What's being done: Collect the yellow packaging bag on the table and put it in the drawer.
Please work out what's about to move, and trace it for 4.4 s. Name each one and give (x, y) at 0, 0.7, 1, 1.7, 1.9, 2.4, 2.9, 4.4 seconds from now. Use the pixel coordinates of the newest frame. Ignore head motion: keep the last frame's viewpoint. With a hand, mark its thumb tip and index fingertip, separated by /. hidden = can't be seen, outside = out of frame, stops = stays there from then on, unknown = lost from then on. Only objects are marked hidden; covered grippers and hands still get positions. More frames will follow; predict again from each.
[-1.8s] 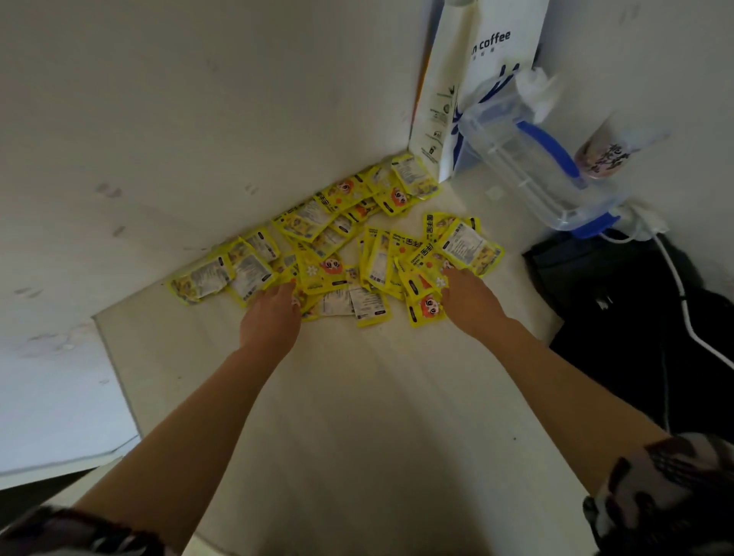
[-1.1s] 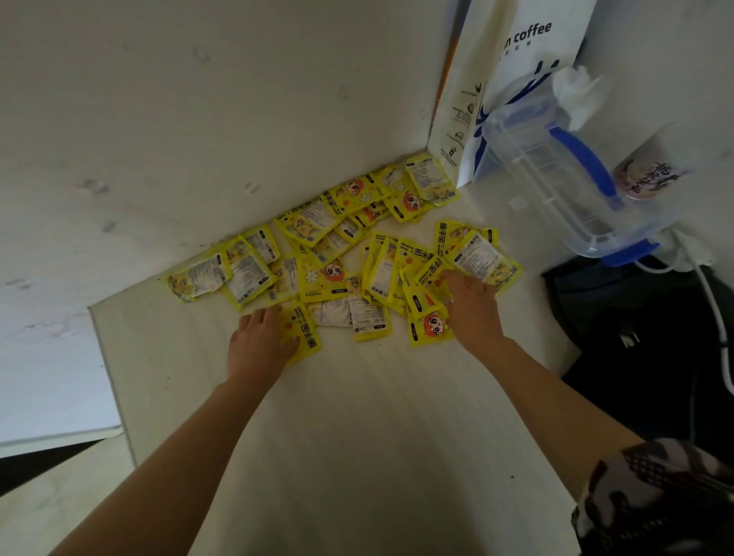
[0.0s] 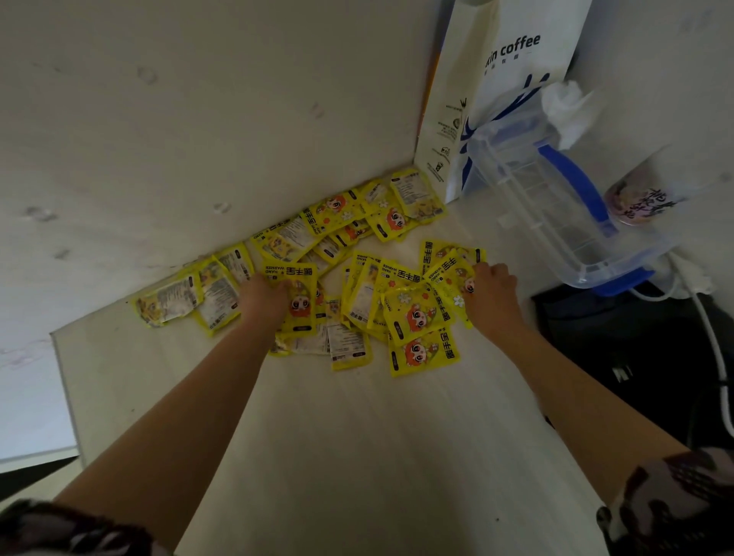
bunch of yellow packets: (291, 299) (279, 317) (256, 332) (157, 318) (160, 308) (170, 315) (174, 343) (253, 554)
bunch of yellow packets: (459, 281) (462, 290) (459, 289) (374, 301) (357, 297) (407, 309) (412, 317) outside
left hand: (289, 278)/(280, 290) (294, 314)/(268, 304) (272, 330)/(245, 316) (173, 323)/(155, 311) (162, 311)/(146, 306) (169, 317)/(150, 306) (175, 342)/(148, 337) outside/(256, 533)
right hand: (471, 292)/(480, 276) (467, 297)/(478, 284) (461, 293)/(470, 281) (382, 306)/(386, 294) (360, 305)/(362, 282) (412, 306)/(421, 298) (417, 319)/(422, 298) outside

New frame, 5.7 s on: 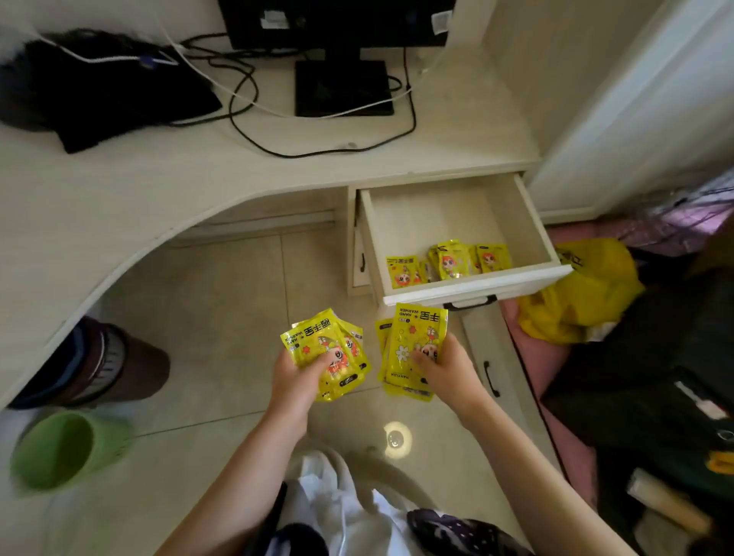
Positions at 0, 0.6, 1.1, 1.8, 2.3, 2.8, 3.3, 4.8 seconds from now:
bunch of yellow packets: (327, 353) (415, 282) (426, 237) (401, 230) (403, 232) (402, 235) (402, 235) hidden
bunch of yellow packets: (414, 350) (501, 296) (491, 235) (445, 224) (452, 227) (450, 226) (450, 226) hidden
left hand: (336, 353)/(322, 342) (422, 282)/(408, 274) (435, 233)/(419, 233) (409, 228)/(399, 232) (399, 235)/(395, 237) (404, 224)/(394, 223) (368, 277)/(360, 269) outside
right hand: (412, 353)/(416, 339) (498, 300)/(498, 290) (490, 235)/(493, 233) (445, 224)/(448, 227) (458, 225)/(463, 232) (478, 227)/(473, 217) (422, 247)/(414, 240) (53, 279)/(53, 277)

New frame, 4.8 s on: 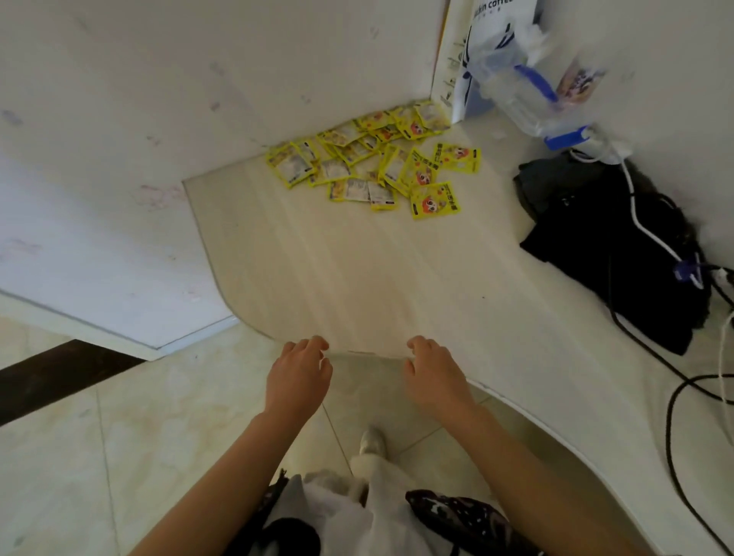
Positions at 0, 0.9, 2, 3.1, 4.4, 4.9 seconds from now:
bunch of yellow packets: (291, 166) (291, 166) (292, 166) (297, 165) (330, 169) (334, 188)
bunch of yellow packets: (434, 202) (434, 202) (410, 206) (418, 185) (399, 168) (402, 178)
left hand: (325, 352)/(326, 340) (297, 184)/(294, 179) (294, 175)/(278, 166) (291, 171)/(283, 155) (338, 171)/(329, 169) (342, 190)/(329, 185)
right hand: (408, 353)/(408, 341) (423, 209)/(425, 198) (407, 195)/(418, 187) (413, 174)/(430, 173) (395, 158)/(408, 156) (398, 166)/(409, 161)

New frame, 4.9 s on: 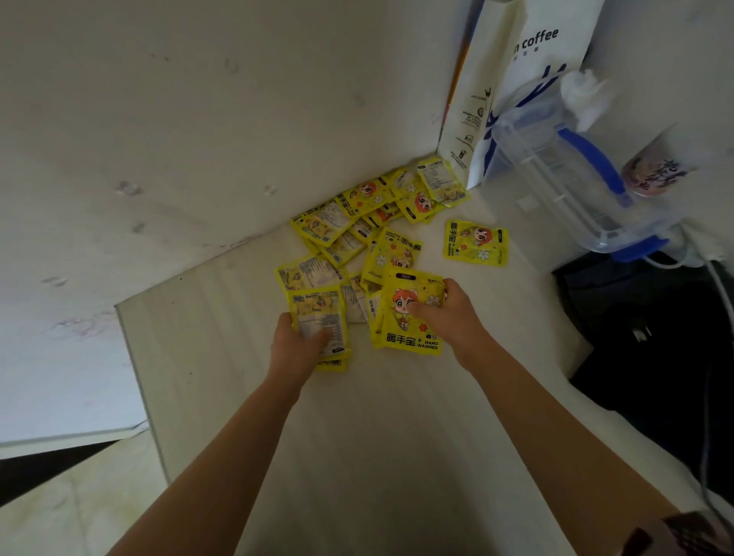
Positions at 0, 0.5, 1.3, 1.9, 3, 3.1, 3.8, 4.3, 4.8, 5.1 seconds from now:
bunch of yellow packets: (319, 324) (336, 401) outside outside outside outside outside outside outside outside
bunch of yellow packets: (411, 311) (419, 403) outside outside outside outside outside outside outside outside
left hand: (329, 328)/(311, 318) (346, 405)/(330, 391) outside outside outside outside outside outside outside outside
right hand: (405, 301)/(420, 286) (417, 399)/(433, 378) outside outside unknown

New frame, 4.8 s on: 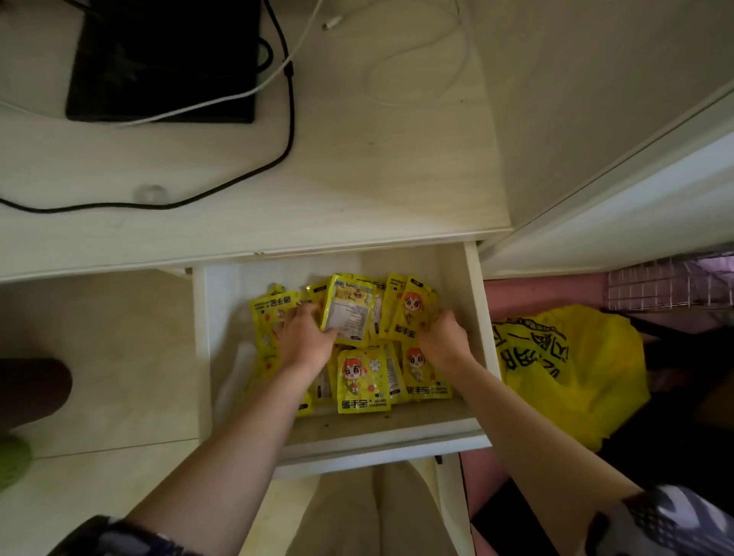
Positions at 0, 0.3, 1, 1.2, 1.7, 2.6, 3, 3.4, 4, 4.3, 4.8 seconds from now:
left hand: (337, 327)/(318, 307) (298, 350)/(291, 329) outside outside outside outside outside outside outside outside outside
right hand: (427, 334)/(431, 321) (422, 354)/(427, 326) (258, 512)/(247, 464) outside/(168, 539) outside outside outside outside outside outside outside

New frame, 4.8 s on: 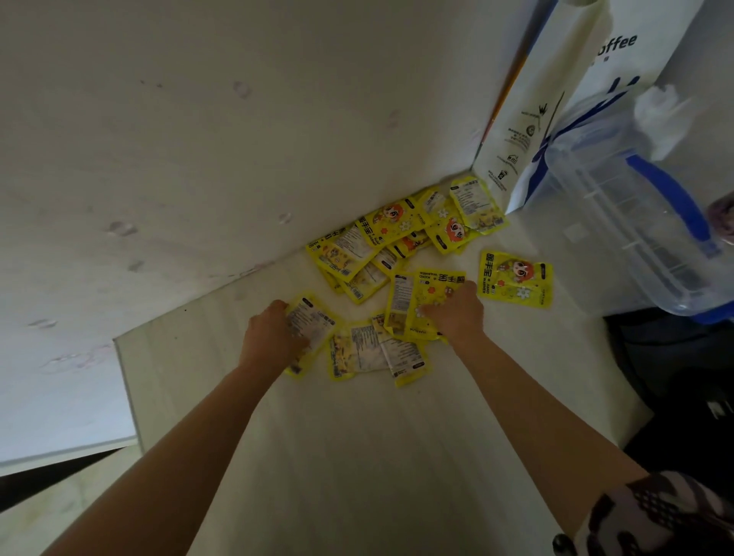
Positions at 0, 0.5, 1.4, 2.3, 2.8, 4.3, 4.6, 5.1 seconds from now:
bunch of yellow packets: (305, 331) (332, 253) (346, 260) (325, 285) (304, 348) outside outside outside
bunch of yellow packets: (427, 304) (421, 324) (399, 302) (418, 331) (397, 352) outside outside outside
left hand: (306, 336)/(287, 310) (336, 262)/(317, 242) (339, 267)/(322, 249) (328, 286)/(315, 276) (310, 350)/(297, 338) outside outside outside
right hand: (417, 309)/(455, 292) (421, 328)/(435, 318) (401, 300)/(422, 278) (416, 320)/(426, 311) (403, 348)/(412, 331) outside outside outside

